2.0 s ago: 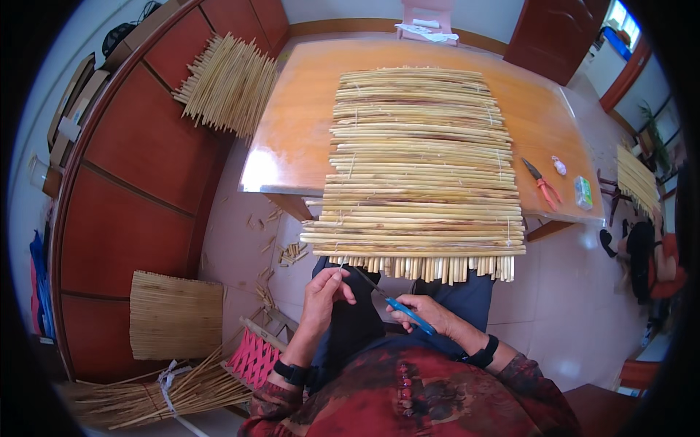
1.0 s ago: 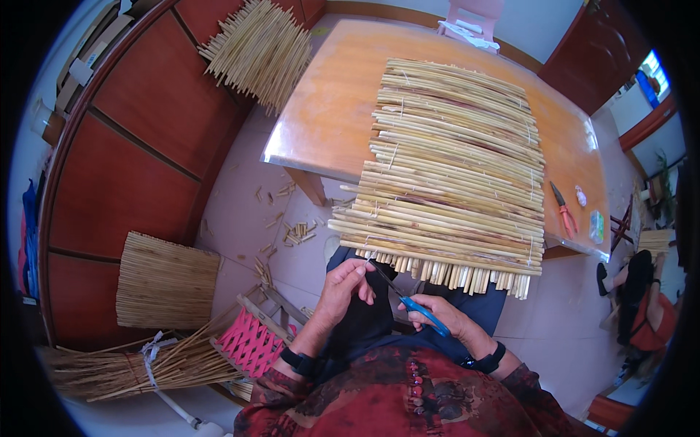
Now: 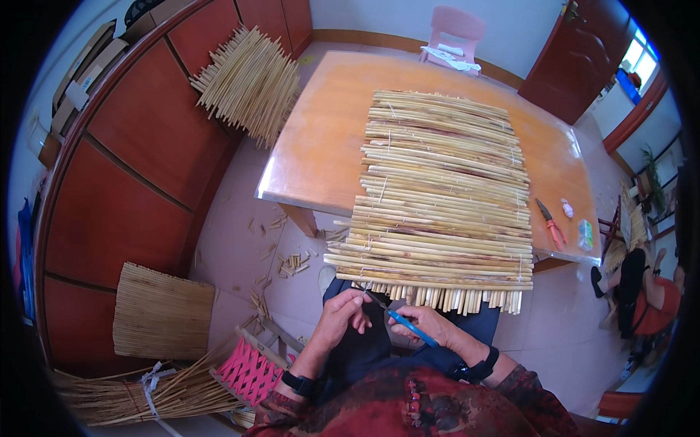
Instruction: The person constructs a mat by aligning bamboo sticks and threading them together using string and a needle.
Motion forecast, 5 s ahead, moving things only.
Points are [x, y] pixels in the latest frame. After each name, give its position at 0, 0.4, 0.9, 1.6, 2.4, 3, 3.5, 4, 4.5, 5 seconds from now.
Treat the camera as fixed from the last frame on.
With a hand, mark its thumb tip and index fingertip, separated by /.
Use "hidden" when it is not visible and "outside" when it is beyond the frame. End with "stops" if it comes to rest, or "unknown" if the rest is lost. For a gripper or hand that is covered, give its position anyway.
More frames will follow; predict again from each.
blue-handled scissors: [396, 317] [393, 319] [432, 296] [553, 220] [541, 177] [557, 187] stops
left hand: [358, 299]/[369, 301] [357, 302]/[367, 304] [338, 307]/[349, 296] [348, 307]/[354, 306] [351, 308]/[355, 306] [386, 318]/[394, 308] [422, 344]/[434, 317] [409, 327]/[420, 301] [401, 302]/[417, 270] [397, 305]/[413, 284]
right hand: [391, 332]/[393, 327] [389, 333]/[388, 324] [434, 307]/[433, 284] [549, 230]/[557, 221] [539, 190]/[545, 186] [483, 253]/[476, 245] [428, 348]/[419, 338] [464, 329]/[459, 329] [471, 334]/[470, 333] [464, 335]/[466, 333]

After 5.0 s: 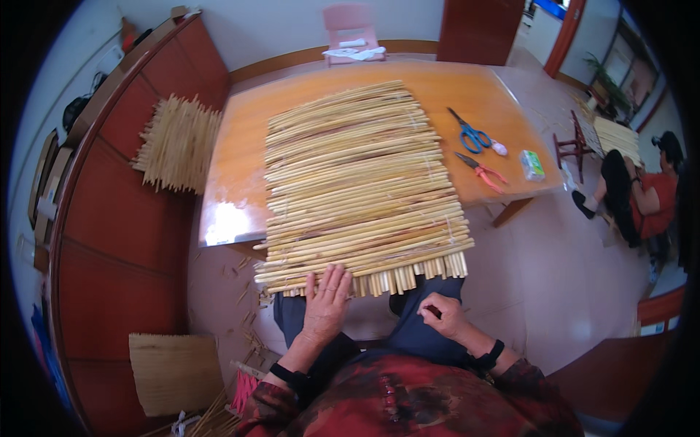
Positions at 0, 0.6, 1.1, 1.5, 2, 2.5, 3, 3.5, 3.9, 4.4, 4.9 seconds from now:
layered bamboo stick mat: [358, 184] [358, 184] [372, 176] [360, 165] [265, 66] [294, 161] [304, 167] [307, 164] [310, 163] [320, 159] [312, 167]
left hand: [348, 299]/[354, 276] [324, 305]/[318, 278] [332, 278]/[336, 258] [314, 249]/[312, 228] [251, 200]/[244, 191] [285, 238]/[284, 230] [335, 259]/[345, 249] [335, 277]/[332, 262] [351, 277]/[340, 239] [320, 290]/[325, 280] [318, 298]/[323, 291]
right hand: [427, 312]/[429, 310] [429, 307]/[430, 306] [424, 309]/[428, 306] [428, 306]/[429, 302] [433, 299]/[434, 298] [432, 303]/[435, 300] [428, 307]/[431, 304] [427, 310]/[431, 307] [425, 312]/[428, 309] [432, 294]/[432, 292] [501, 191]/[498, 194]

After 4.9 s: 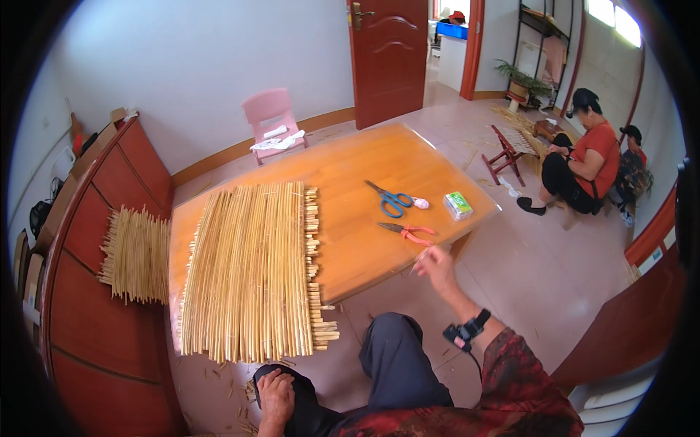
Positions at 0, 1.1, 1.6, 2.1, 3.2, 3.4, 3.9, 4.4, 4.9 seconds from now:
ball of white string: [421, 203] [432, 212] [324, 393] [292, 409] [295, 409] [292, 406] [290, 408] [294, 405] [287, 406]
left hand: [291, 386]/[293, 379] [324, 375]/[321, 371] [342, 386]/[340, 359] [319, 398]/[319, 373] [330, 406]/[323, 379] [326, 405]/[321, 378] [332, 404]/[320, 376] stops
right hand: [430, 247]/[428, 250] [430, 206]/[429, 211] [344, 381]/[340, 378] [327, 385]/[324, 385] [336, 391]/[330, 387] [340, 387]/[333, 384] [336, 390]/[329, 388] [343, 386]/[339, 382] [333, 391]/[328, 387]

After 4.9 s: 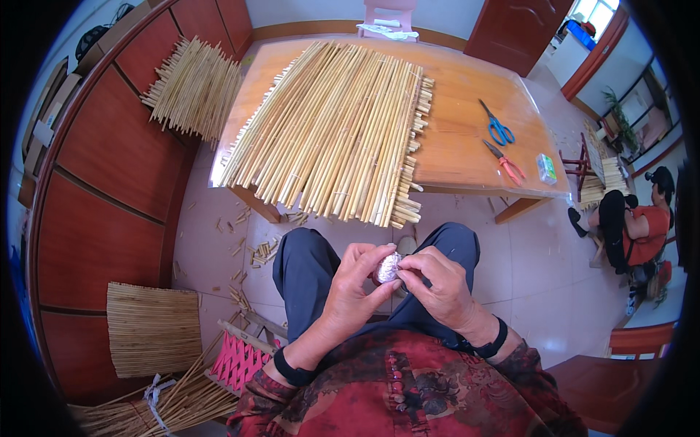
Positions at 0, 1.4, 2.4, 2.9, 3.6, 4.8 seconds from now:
ball of white string: [387, 268] [389, 270] [395, 259] [420, 237] [464, 152] [513, 127]
left hand: [395, 286]/[394, 249] [387, 283]/[388, 258] [369, 250]/[379, 245] [386, 223]/[392, 222] [450, 156]/[452, 152] [514, 205]/[532, 192]
right hand: [406, 274]/[408, 265] [421, 263]/[422, 256] [548, 234]/[547, 232] [584, 239]/[582, 237] [604, 274]/[602, 272] [583, 269]/[584, 269]

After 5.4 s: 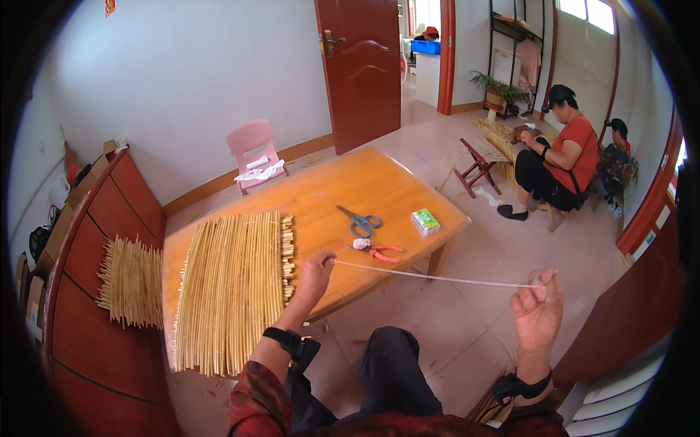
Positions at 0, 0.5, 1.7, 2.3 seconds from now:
ball of white string: [361, 244] [355, 265] [333, 258] [332, 254]
left hand: [333, 261]/[333, 257] [311, 241]/[321, 244] [196, 238]/[216, 239] [109, 317]/[127, 321]
right hand: [551, 274]/[545, 277] [440, 308]/[438, 311] [336, 250]/[336, 251] [319, 251]/[319, 254]

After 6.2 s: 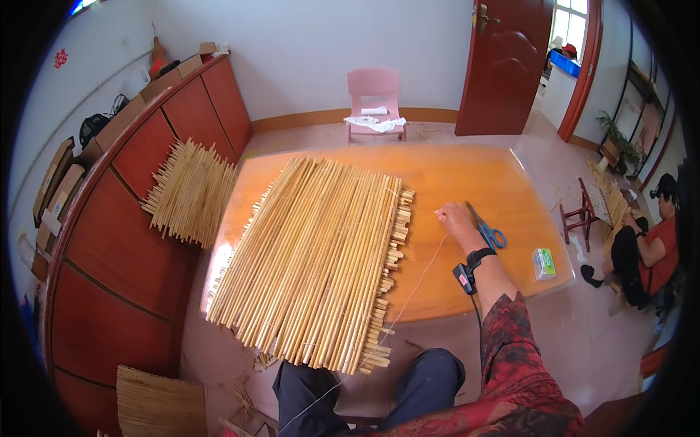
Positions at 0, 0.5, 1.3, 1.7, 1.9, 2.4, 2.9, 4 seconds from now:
ball of white string: [442, 214] [503, 247] [477, 264] [470, 255] [488, 240] [478, 247] [476, 238] [451, 235]
right hand: [439, 213]/[441, 212] [508, 245]/[497, 241] [483, 242]/[477, 243] [482, 225]/[478, 227] [493, 211]/[490, 213] [490, 208]/[487, 210] [486, 235]/[479, 237] [469, 219]/[464, 221]

